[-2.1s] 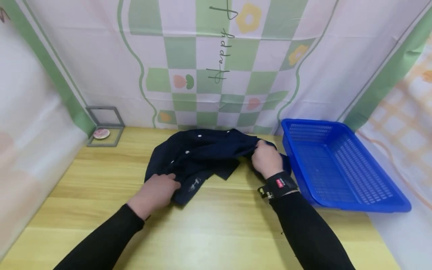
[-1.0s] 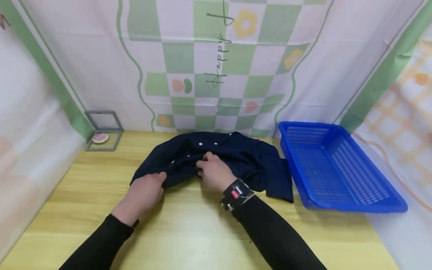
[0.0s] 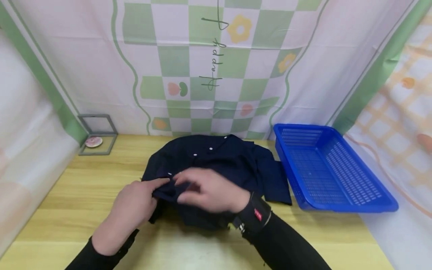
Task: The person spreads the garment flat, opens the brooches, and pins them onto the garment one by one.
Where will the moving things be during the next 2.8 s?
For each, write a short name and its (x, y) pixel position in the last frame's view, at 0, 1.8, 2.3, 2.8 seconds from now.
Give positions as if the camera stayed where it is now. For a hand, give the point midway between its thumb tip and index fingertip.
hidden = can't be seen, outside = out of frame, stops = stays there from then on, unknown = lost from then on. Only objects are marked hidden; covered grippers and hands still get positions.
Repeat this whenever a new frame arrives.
navy button-up shirt: (216, 167) (202, 189) (201, 194) (205, 172)
left hand: (170, 187) (147, 166) (148, 165) (130, 157)

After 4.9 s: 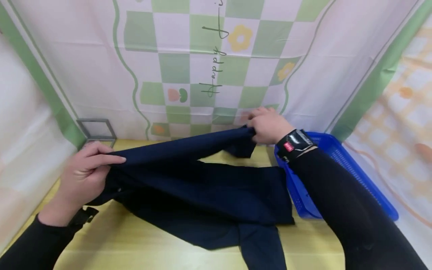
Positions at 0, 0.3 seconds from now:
right hand: (260, 135) (282, 126)

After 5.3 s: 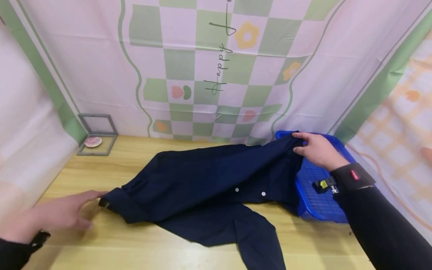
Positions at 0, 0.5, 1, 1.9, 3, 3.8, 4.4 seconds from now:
navy button-up shirt: (209, 191) (195, 191) (195, 205) (193, 202) stops
right hand: (301, 142) (305, 136) (268, 160) (277, 144) (268, 155) (242, 158) (239, 162)

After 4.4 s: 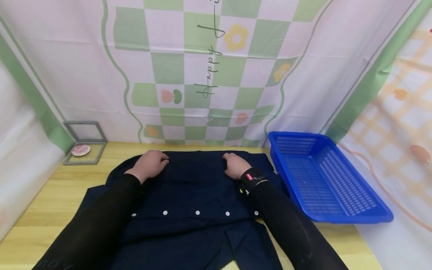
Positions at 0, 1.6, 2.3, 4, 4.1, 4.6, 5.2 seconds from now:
left hand: (178, 161) (162, 148) (136, 178) (138, 167) (135, 155) (163, 184) (157, 193)
right hand: (233, 164) (253, 163) (304, 119) unknown

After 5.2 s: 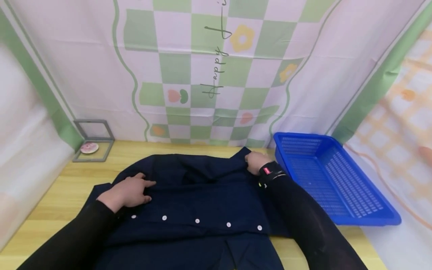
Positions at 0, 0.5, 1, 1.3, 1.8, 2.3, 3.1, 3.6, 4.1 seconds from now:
left hand: (163, 192) (163, 192) (161, 190) (160, 186) (166, 178) (187, 182) (179, 171) (168, 166) (158, 167)
right hand: (258, 164) (266, 134) (264, 168) (269, 167) (280, 178) (274, 183) (275, 165) (267, 144) (249, 170)

